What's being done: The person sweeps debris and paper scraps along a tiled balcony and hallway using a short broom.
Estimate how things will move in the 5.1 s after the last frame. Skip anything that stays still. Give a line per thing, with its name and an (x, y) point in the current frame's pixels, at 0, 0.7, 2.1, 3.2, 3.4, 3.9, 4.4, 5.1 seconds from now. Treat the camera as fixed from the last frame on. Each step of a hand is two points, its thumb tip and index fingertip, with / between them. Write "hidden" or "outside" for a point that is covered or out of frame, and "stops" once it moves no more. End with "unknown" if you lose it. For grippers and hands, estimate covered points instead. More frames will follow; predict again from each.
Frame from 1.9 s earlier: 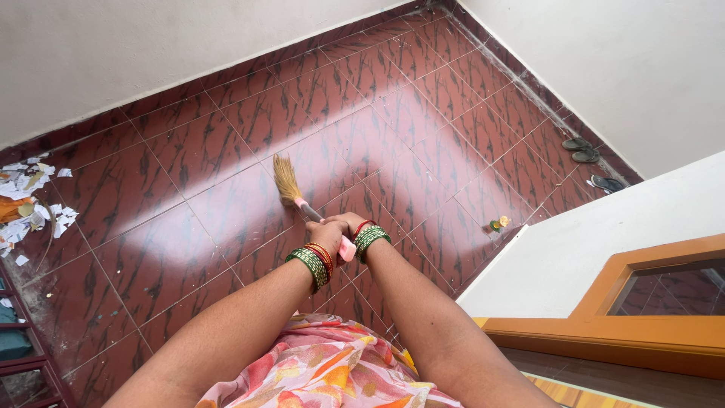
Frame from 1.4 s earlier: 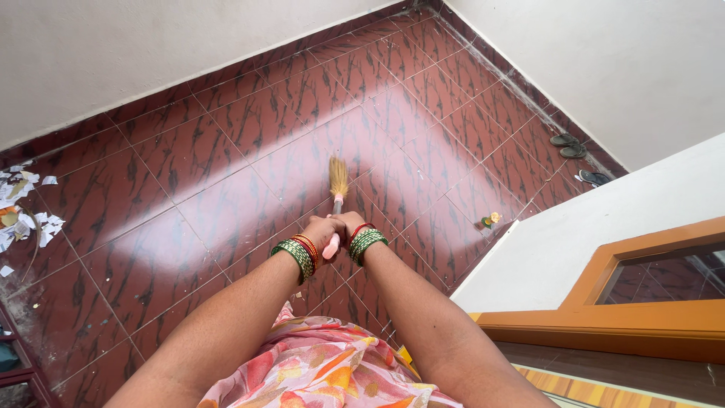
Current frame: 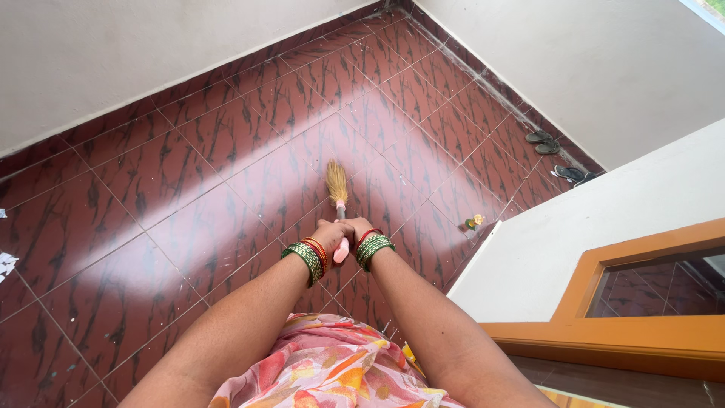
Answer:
grass broom with pink and grey handle: (340, 203) (294, 140) (274, 112) (367, 55) (355, 46) (344, 57) (360, 55) (327, 44)
left hand: (352, 234)/(340, 226) (328, 166)/(306, 162) (296, 117)/(282, 120) (366, 75)/(355, 75) (363, 74)/(351, 71) (362, 60)/(348, 60) (369, 59)/(358, 61) (349, 47)/(334, 49)
right hand: (336, 219)/(334, 226) (313, 164)/(312, 174) (284, 127)/(285, 135) (357, 78)/(354, 86) (350, 67)/(346, 75) (342, 76)/(341, 82) (353, 74)/(351, 80) (330, 63)/(329, 71)

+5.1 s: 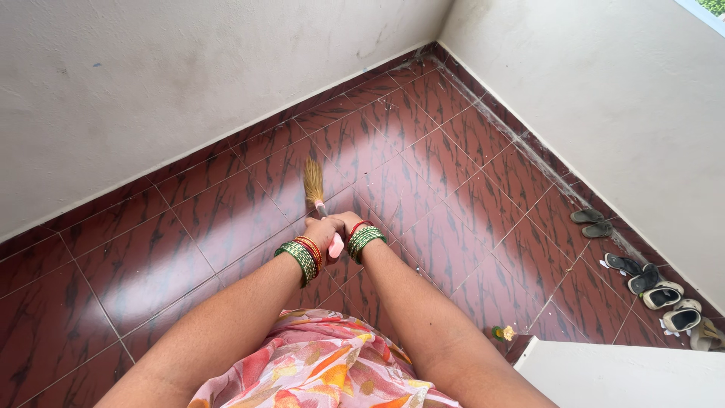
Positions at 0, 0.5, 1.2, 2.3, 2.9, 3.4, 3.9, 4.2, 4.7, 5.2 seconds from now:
grass broom with pink and grey handle: (318, 204) (331, 192) (330, 171) (310, 160) (259, 133) (262, 130) (288, 115) (292, 105) (337, 92) (331, 68)
left hand: (342, 229)/(323, 222) (341, 218)/(327, 210) (333, 200)/(321, 192) (308, 177)/(307, 177) (289, 159)/(273, 157) (277, 147)/(275, 148) (300, 140)/(289, 136) (310, 117)/(296, 116) (331, 105)/(324, 102) (344, 93)/(333, 91)
right hand: (324, 216)/(323, 223) (329, 208)/(326, 213) (323, 184)/(320, 191) (304, 173)/(304, 178) (278, 157)/(281, 167) (274, 152)/(276, 161) (294, 141)/(293, 149) (301, 126)/(300, 135) (328, 111)/(325, 118) (332, 97)/(328, 104)

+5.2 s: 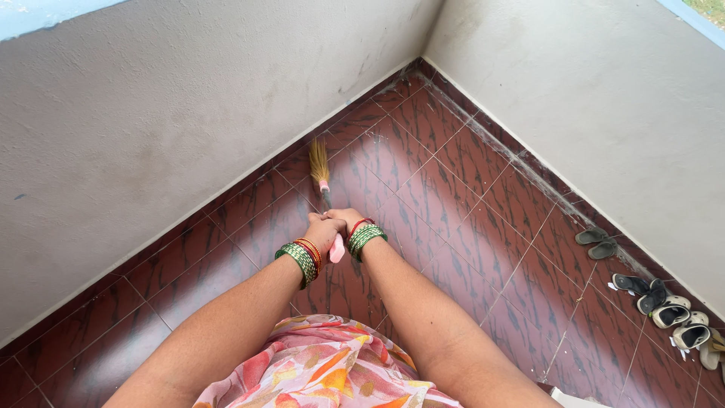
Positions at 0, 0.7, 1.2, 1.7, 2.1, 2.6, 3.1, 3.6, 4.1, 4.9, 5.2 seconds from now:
grass broom with pink and grey handle: (323, 185) (366, 193) (365, 179) (341, 184) (357, 154) (324, 116) (341, 113) (349, 85) (376, 84) (420, 52) (413, 55)
left hand: (344, 226)/(328, 216) (369, 223)/(363, 217) (375, 216)/(362, 205) (369, 205)/(351, 196) (361, 170)/(349, 160) (344, 137)/(332, 133) (346, 131)/(338, 125) (355, 114)/(347, 108) (386, 100)/(376, 94) (422, 80)/(414, 76) (422, 77)/(412, 73)
right hand: (327, 213)/(322, 220) (356, 209)/(353, 215) (355, 200)/(349, 207) (347, 195)/(343, 201) (350, 163)/(347, 168) (332, 136)/(327, 142) (341, 129)/(337, 133) (347, 108)/(342, 114) (376, 106)/(371, 112) (412, 77)/(404, 84) (410, 77)/(404, 81)

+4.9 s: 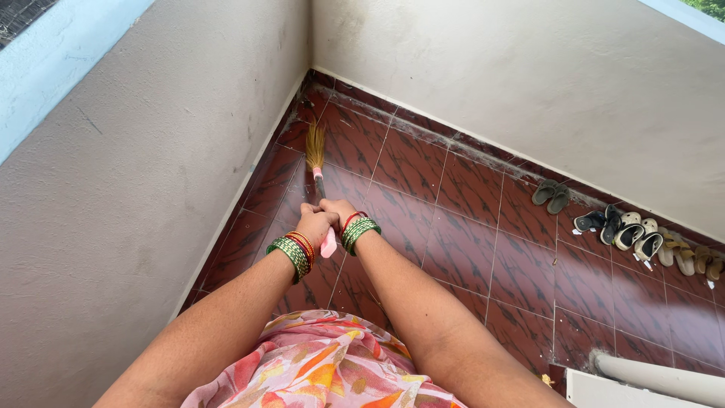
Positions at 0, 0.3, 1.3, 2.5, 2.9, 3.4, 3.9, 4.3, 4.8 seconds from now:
grass broom with pink and grey handle: (317, 172) (309, 176) (277, 107) (300, 52) (334, 48) (351, 55) (372, 66) (406, 82) (404, 109)
left hand: (337, 220)/(323, 209) (334, 214)/(319, 203) (285, 130)/(276, 119) (299, 80)/(294, 75) (321, 69)/(318, 64) (344, 75)/(341, 70) (362, 82)/(361, 77) (379, 106)/(380, 100) (396, 120)/(394, 113)
right hand: (321, 204)/(314, 213) (317, 200)/(312, 207) (287, 128)/(284, 134) (297, 82)/(295, 92) (322, 74)/(319, 81) (342, 78)/(340, 86) (365, 89)/(360, 93) (385, 104)/(379, 112) (396, 133)/(391, 137)

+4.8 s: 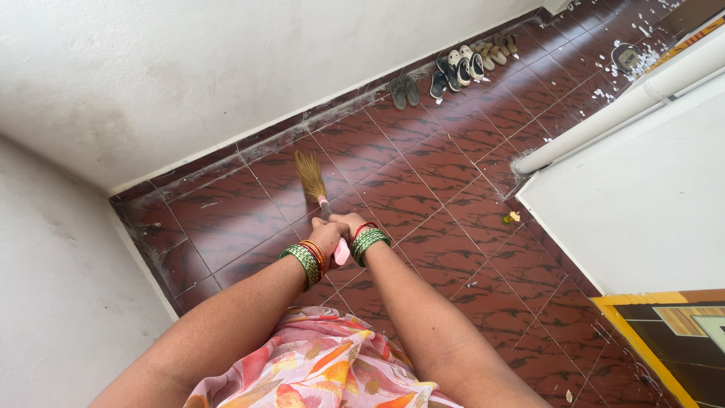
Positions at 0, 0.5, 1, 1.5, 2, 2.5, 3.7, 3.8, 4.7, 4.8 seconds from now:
grass broom with pink and grey handle: (323, 201) (355, 175) (329, 156) (341, 131) (327, 98) (329, 103) (346, 82) (352, 83) (365, 78) (369, 81)
left hand: (348, 233)/(331, 222) (368, 216)/(354, 206) (356, 193)/(340, 184) (342, 161)/(333, 152) (336, 133)/(327, 127) (335, 129)/(327, 123) (351, 102)/(342, 96) (356, 102)/(346, 97) (375, 101)/(366, 99) (379, 101)/(370, 99)
right hand: (330, 219)/(327, 224) (350, 201)/(349, 209) (337, 184)/(334, 190) (333, 150)/(332, 155) (326, 129)/(322, 136) (328, 127)/(327, 134) (343, 104)/(340, 109) (347, 104)/(346, 110) (363, 106)/(359, 112) (366, 107)/(362, 112)

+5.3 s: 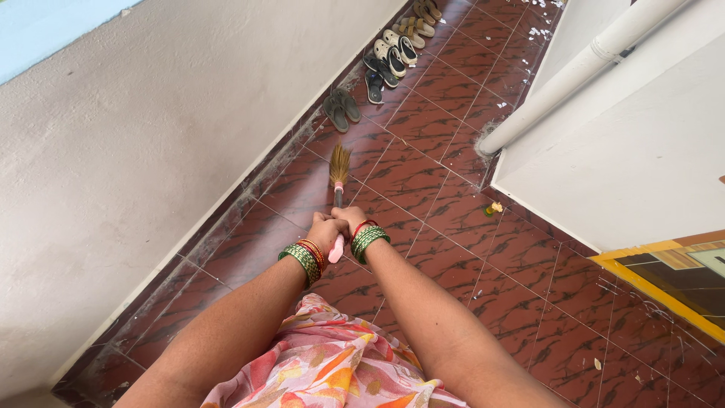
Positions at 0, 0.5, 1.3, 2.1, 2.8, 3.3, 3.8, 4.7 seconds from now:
grass broom with pink and grey handle: (339, 187) (336, 190) (363, 174) (355, 174) (321, 190) (317, 184) (324, 218) (314, 299)
left hand: (347, 226)/(334, 218) (370, 218)/(352, 208) (386, 214)/(371, 206) (363, 218)/(352, 208) (332, 226)/(323, 213) (331, 242)/(324, 228) (338, 266)/(330, 249) (343, 371)/(330, 343)
right hand: (334, 213)/(333, 218) (348, 207)/(347, 215) (365, 201)/(363, 208) (354, 204)/(351, 210) (334, 212)/(331, 220) (334, 229)/(329, 235) (342, 245)/(338, 252) (337, 322)/(335, 329)

